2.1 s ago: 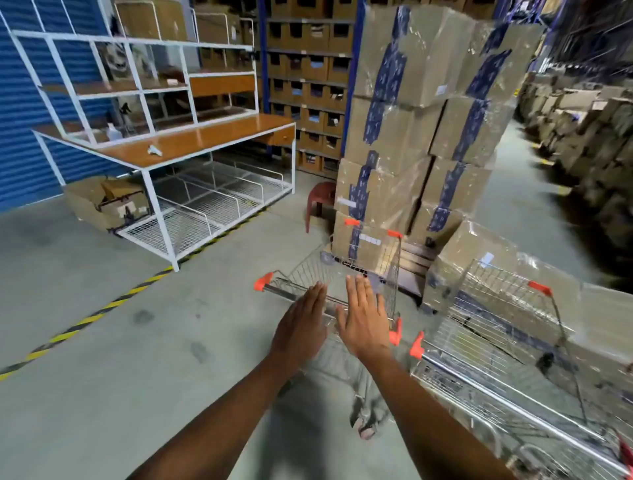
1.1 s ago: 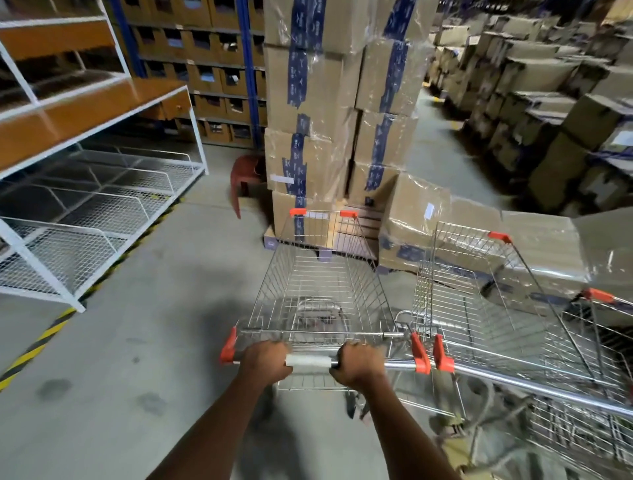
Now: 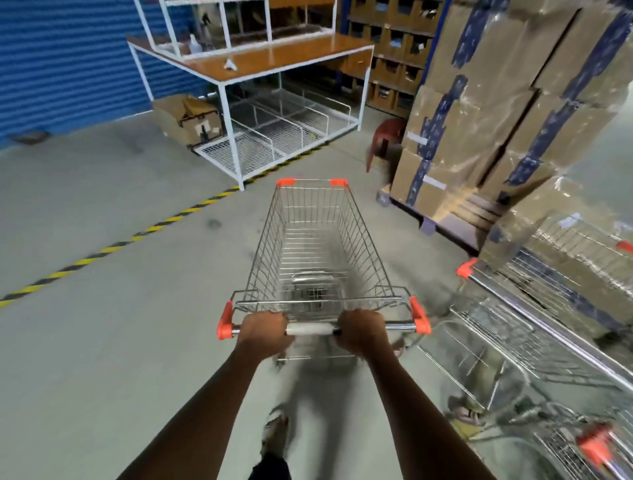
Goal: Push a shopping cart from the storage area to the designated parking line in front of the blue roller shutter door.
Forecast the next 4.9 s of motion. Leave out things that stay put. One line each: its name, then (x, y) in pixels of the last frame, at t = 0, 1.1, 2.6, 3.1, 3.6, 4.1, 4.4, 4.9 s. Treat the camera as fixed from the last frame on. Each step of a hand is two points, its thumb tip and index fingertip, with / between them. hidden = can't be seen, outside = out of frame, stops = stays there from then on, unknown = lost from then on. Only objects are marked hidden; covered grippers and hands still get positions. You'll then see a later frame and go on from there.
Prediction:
wire shopping cart with two orange front corners: (315, 259) outside outside outside hidden hidden hidden hidden
left hand: (291, 334)/(277, 330) outside outside outside unknown
right hand: (334, 325)/(346, 324) outside outside outside outside unknown

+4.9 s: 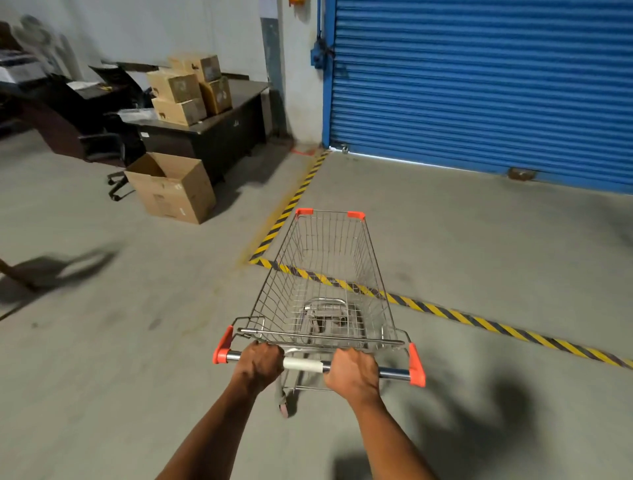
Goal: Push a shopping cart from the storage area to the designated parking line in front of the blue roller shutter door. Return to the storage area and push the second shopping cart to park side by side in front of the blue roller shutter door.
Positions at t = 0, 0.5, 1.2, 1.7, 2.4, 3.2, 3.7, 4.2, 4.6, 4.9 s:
wire shopping cart with two orange front corners: (324, 289) (294, 215) (300, 154) (305, 134) (305, 127) (306, 127) (299, 120) (313, 130) hidden hidden
left hand: (278, 360)/(273, 363) (255, 268)/(251, 271) (278, 196)/(274, 196) (285, 172)/(281, 172) (287, 164)/(284, 164) (287, 161)/(285, 161) (310, 150)/(311, 146) (374, 189)/(378, 185) (506, 248)/(510, 243) outside
right hand: (332, 369)/(339, 369) (292, 276)/(299, 278) (300, 197)/(308, 199) (306, 172)/(311, 175) (307, 164)/(311, 166) (306, 164)/(312, 167) (325, 156)/(328, 156) (393, 190)/(394, 191) (525, 265)/(530, 266) outside

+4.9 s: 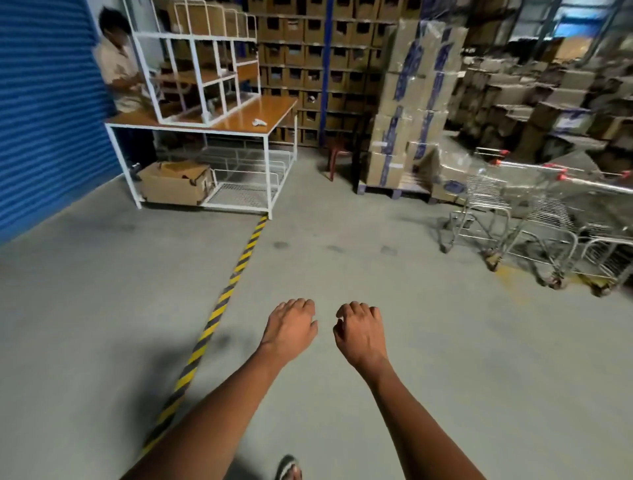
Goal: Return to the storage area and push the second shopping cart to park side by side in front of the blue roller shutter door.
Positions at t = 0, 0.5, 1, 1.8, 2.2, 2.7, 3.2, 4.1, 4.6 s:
wire shopping cart with orange front-right corner: (500, 188) (500, 188) (500, 188) (500, 188) (500, 188) (500, 188) (489, 187) (480, 188) (478, 193)
left hand: (314, 321)/(310, 315) (435, 237)/(432, 233) (518, 206)/(516, 202) (533, 160)/(530, 158) (532, 155)/(530, 153) (533, 153)/(530, 151) (516, 166)/(511, 167) (500, 166)/(496, 166) (503, 174)/(499, 174)
right hand: (344, 327)/(342, 323) (454, 250)/(453, 248) (529, 208)/(531, 207) (547, 162)/(551, 162) (546, 156)/(547, 156) (543, 154)/(541, 155) (527, 168)/(529, 171) (513, 170)/(516, 171) (517, 176)/(519, 177)

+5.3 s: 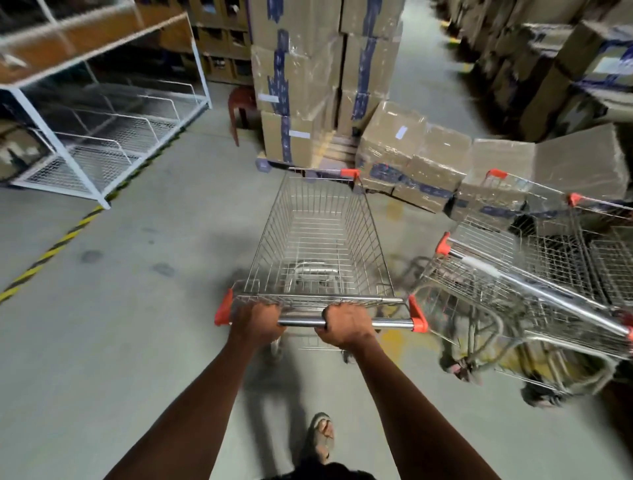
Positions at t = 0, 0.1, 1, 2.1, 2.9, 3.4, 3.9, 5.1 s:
wire shopping cart with orange front-right corner: (318, 249) (308, 262) outside hidden hidden hidden hidden hidden
left hand: (284, 317)/(275, 314) (273, 340)/(262, 337) outside unknown
right hand: (318, 323)/(333, 319) (310, 344)/(326, 339) outside unknown

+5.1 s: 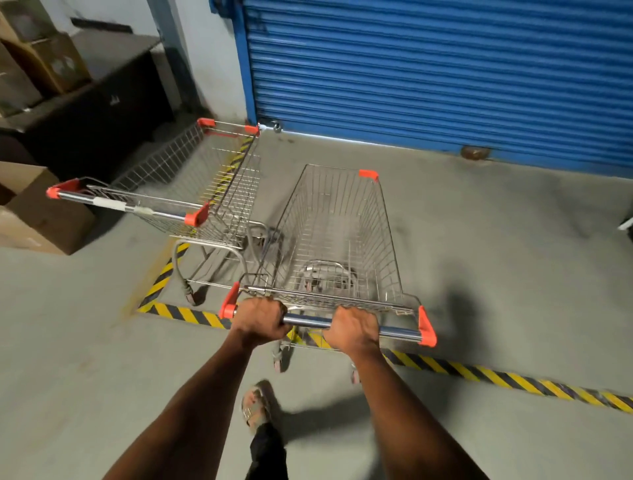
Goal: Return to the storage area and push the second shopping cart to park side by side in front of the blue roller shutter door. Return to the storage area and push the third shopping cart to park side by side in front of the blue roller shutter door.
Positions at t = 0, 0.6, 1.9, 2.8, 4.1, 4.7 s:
wire shopping cart with orange front-right corner: (333, 247) (309, 177) (311, 167) (322, 193) hidden hidden
left hand: (291, 323)/(275, 315) (285, 243)/(273, 241) (285, 229)/(280, 225) (423, 269)/(423, 259) unknown
right hand: (328, 329)/(339, 325) (316, 249)/(325, 252) (317, 236)/(323, 234) (441, 276)/(446, 275) unknown

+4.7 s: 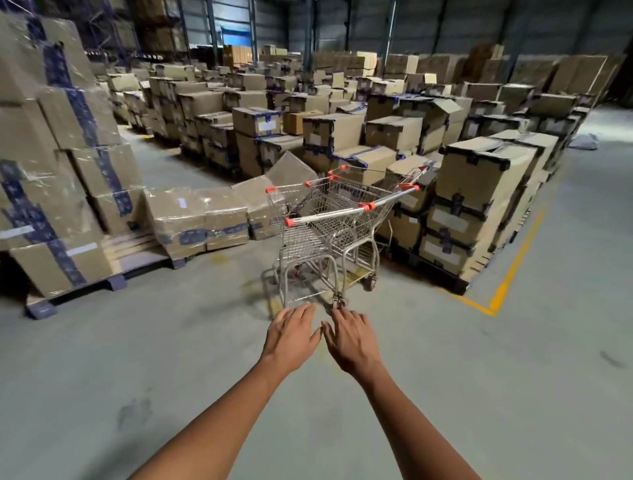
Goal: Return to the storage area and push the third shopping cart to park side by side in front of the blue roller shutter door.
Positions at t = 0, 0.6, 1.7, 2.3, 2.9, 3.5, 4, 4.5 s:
wire shopping cart with orange front-left corner: (312, 223) (312, 223) (305, 216) (303, 224) (301, 234) (305, 260) (315, 301) (369, 371)
left hand: (319, 331)/(312, 308) (326, 225)/(319, 219) (329, 217)/(315, 219) (319, 227)/(312, 228) (322, 240)/(312, 244) (364, 269)/(356, 274) (403, 297)/(399, 305) (473, 334)/(478, 351)
right hand: (325, 320)/(330, 317) (345, 223)/(346, 220) (334, 214)/(344, 215) (335, 222)/(341, 222) (337, 234)/(341, 234) (369, 253)/(372, 250) (397, 276)/(394, 273) (451, 314)/(441, 310)

